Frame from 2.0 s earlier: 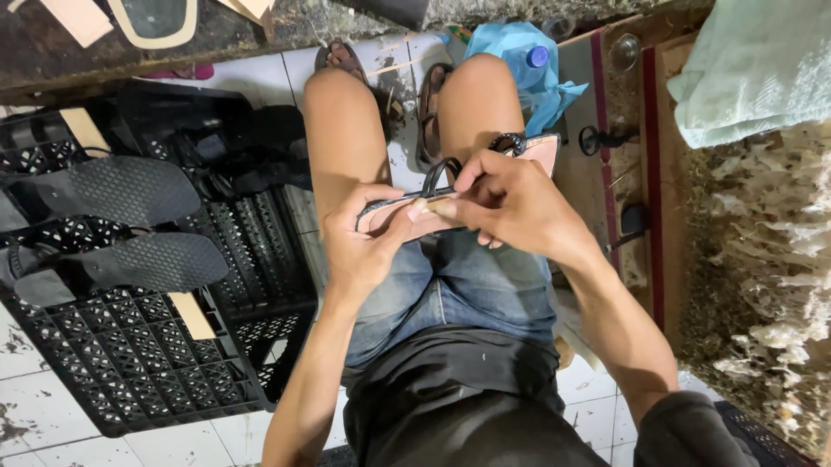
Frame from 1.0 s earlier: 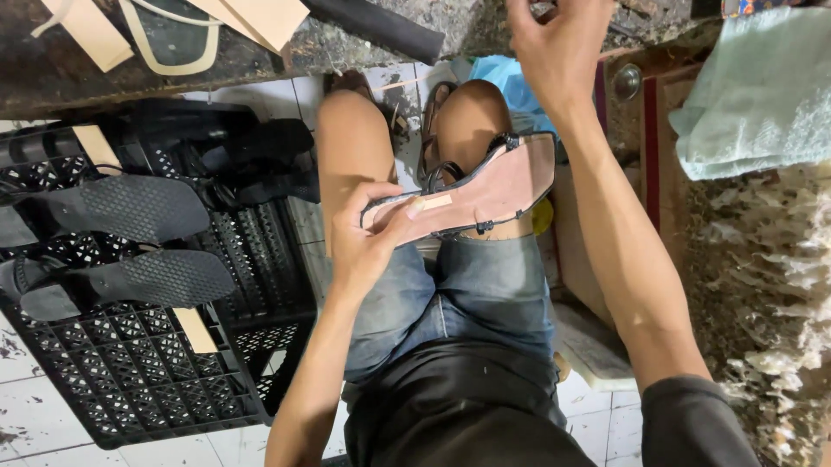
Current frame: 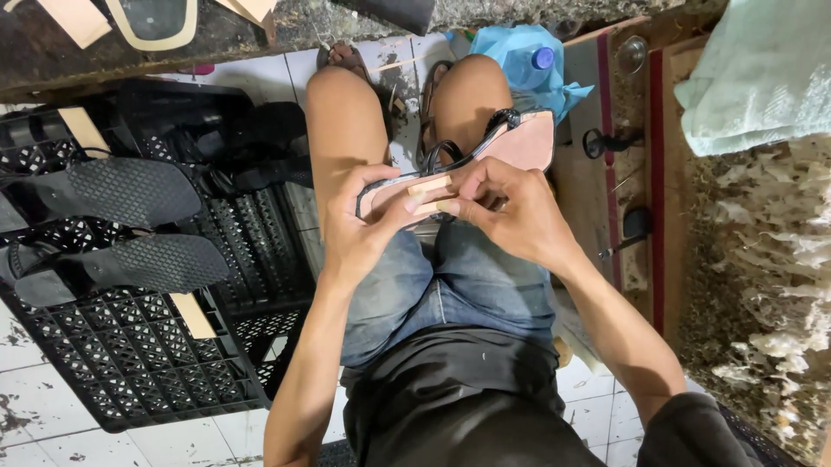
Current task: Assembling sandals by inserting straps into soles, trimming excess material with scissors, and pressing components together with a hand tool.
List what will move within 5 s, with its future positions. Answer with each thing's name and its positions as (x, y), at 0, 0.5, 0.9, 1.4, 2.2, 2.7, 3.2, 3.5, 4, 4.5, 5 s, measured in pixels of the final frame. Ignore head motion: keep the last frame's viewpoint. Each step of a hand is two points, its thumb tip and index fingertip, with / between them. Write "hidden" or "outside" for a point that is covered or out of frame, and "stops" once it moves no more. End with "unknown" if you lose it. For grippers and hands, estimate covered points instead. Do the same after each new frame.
black strappy sandal upper with pink underside: (457, 182) (452, 189) (458, 213) (492, 279) (755, 287) outside outside (777, 286) (516, 295) (473, 288) (460, 319)
black heeled outsole: hidden hidden hidden hidden hidden hidden hidden outside (558, 337) (489, 346) (499, 355)
small beige strip: (430, 184) (428, 186) (441, 210) (501, 280) (773, 277) outside outside (800, 267) (528, 280) hidden hidden
small beige strip: (432, 206) (432, 206) (442, 226) (480, 279) (754, 272) outside outside (787, 259) (510, 282) hidden hidden
left hand: (415, 198)/(394, 168) (419, 209)/(396, 172) (424, 226)/(375, 185) (480, 281)/(470, 261) (783, 245)/(763, 243) outside outside outside (522, 253)/(518, 196) (455, 273)/(491, 236) (457, 287)/(492, 261)
right hand: (445, 203)/(463, 196) (450, 188)/(460, 162) (461, 208)/(463, 195) (500, 263)/(511, 256) outside unknown

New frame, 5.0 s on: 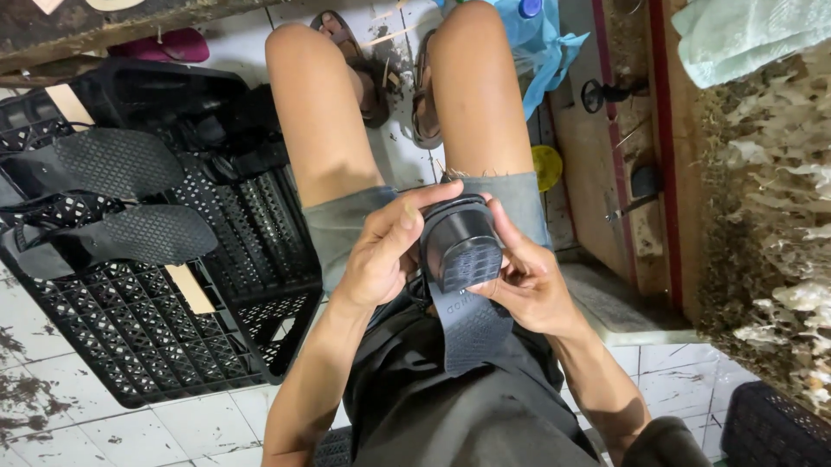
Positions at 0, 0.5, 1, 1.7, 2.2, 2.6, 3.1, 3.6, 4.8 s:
black strappy sandal upper with pink underside: (422, 253) (428, 251) (426, 251) (423, 253) (409, 265) (403, 283) (482, 217) (475, 237) (489, 241)
black heeled outsole: (467, 292) (473, 290) (472, 291) (475, 296) (464, 306) (460, 313) (480, 258) (496, 271) (506, 281)
left hand: (415, 216)/(456, 191) (418, 211)/(455, 188) (418, 211)/(456, 190) (476, 274)/(457, 189) (472, 282)/(455, 206) (471, 290)/(460, 224) (391, 288)/(364, 248) (452, 304)/(453, 264) (453, 302)/(454, 278)
right hand: (474, 287)/(497, 197) (477, 284)/(503, 195) (477, 283)/(502, 196) (482, 284)/(502, 199) (464, 290)/(483, 217) (457, 297)/(469, 228) (550, 264)/(537, 175) (529, 303)/(526, 267) (482, 285)/(493, 282)

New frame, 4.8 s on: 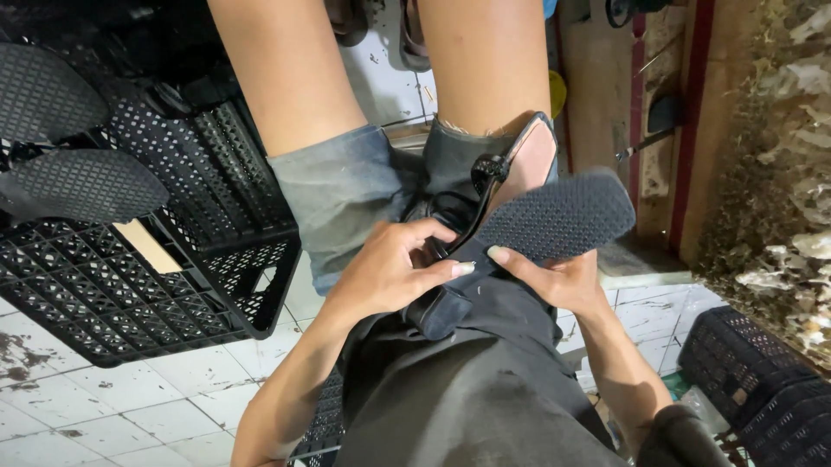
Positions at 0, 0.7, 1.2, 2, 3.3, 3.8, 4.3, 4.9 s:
black strappy sandal upper with pink underside: (500, 192) (503, 190) (509, 182) (496, 171) (396, 205) (389, 196) (387, 190) (380, 204)
black heeled outsole: (519, 239) (516, 229) (517, 222) (507, 218) (397, 269) (391, 258) (392, 257) (396, 277)
left hand: (458, 265)/(457, 235) (471, 256)/(463, 239) (476, 255)/(466, 235) (493, 239)/(470, 220) (351, 253)/(345, 248) (348, 249)/(335, 243) (354, 237)/(337, 233) (357, 253)/(349, 224)
right hand: (490, 244)/(504, 240) (505, 231)/(513, 221) (510, 218)/(526, 213) (515, 204)/(535, 200) (439, 237)/(456, 210) (432, 222)/(447, 201) (431, 212)/(443, 197) (427, 229)/(436, 196)

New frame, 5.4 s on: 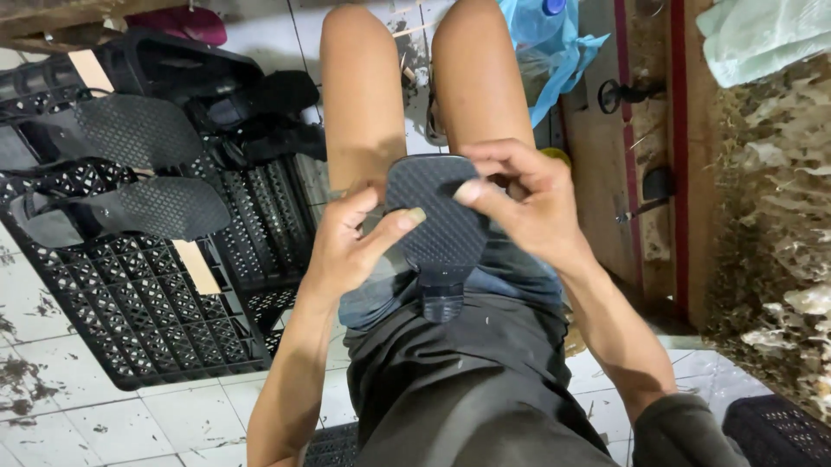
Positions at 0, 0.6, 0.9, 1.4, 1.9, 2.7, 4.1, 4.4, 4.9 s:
black strappy sandal upper with pink underside: hidden hidden hidden (436, 189) (453, 165) (464, 135) (480, 154) (491, 145) (488, 139)
black heeled outsole: (439, 233) (413, 212) (419, 216) (391, 215) (451, 190) (463, 162) (481, 171) (489, 163) (487, 158)
left hand: (413, 206)/(390, 229) (376, 199)/(383, 197) (396, 239)/(388, 189) (350, 233)/(341, 189) (436, 203)/(423, 177) (456, 158)/(446, 157) (470, 179)/(457, 153) (487, 169)/(473, 150) (481, 152)/(478, 143)
right hand: (454, 181)/(456, 152) (451, 197)/(451, 168) (435, 221)/(467, 173) (422, 248)/(453, 184) (462, 194)/(478, 162) (479, 142)/(479, 163) (507, 164)/(508, 173) (517, 167)/(505, 179) (502, 144)/(504, 157)

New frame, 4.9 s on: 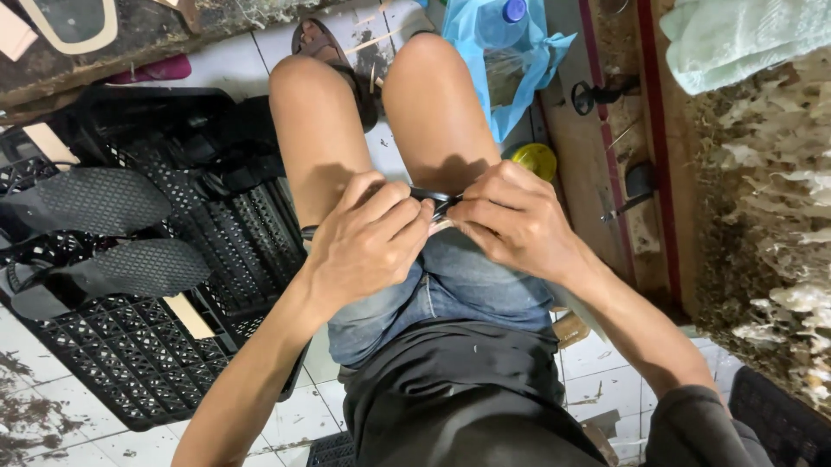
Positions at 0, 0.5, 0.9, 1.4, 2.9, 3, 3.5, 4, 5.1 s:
black strappy sandal upper with pink underside: (438, 204) (435, 190) (430, 195) (447, 197) (419, 159) (459, 150) (469, 162) (398, 185) hidden
black heeled outsole: (439, 223) (463, 228) (471, 229) (474, 218) (491, 161) (512, 164) (518, 169) (464, 186) (410, 251)
left hand: (432, 218)/(429, 206) (441, 223)/(437, 211) (445, 224)/(448, 215) (441, 216)/(444, 217) (494, 333)/(430, 265) (488, 337)/(418, 272) (467, 331)/(425, 292) (435, 296)/(434, 296) (416, 301)/(411, 298)
right hand: (452, 210)/(456, 219) (443, 196)/(448, 165) (462, 202)/(460, 167) (500, 241)/(515, 193) (506, 287)/(483, 228) (506, 291)/(478, 237) (496, 301)/(481, 246) (473, 321)/(478, 250) (436, 307)/(461, 283)

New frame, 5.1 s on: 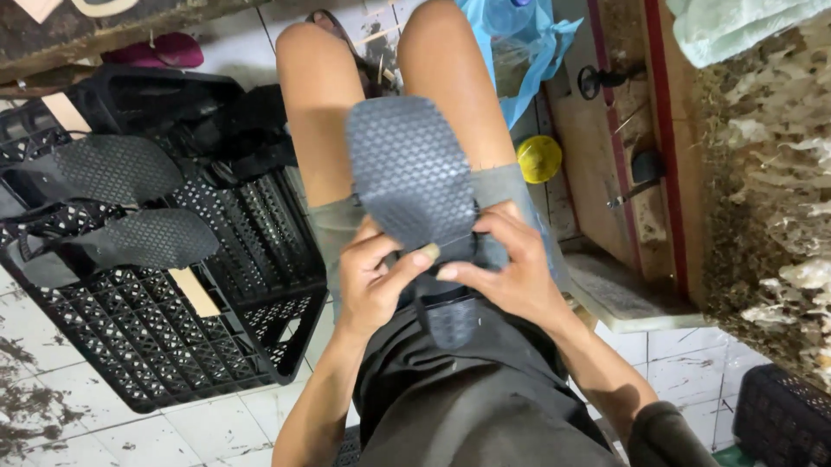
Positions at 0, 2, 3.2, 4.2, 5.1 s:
black strappy sandal upper with pink underside: hidden (386, 213) (407, 220) (409, 218) (415, 200)
black heeled outsole: (422, 208) (406, 211) (426, 224) (428, 226) (430, 217)
left hand: (427, 255)/(422, 254) (388, 159)/(380, 121) (411, 191)/(395, 125) (426, 211)/(405, 132) (432, 210)/(403, 117)
right hand: (447, 264)/(472, 241) outside (476, 190)/(484, 163) (465, 200)/(472, 169) (479, 193)/(485, 177)

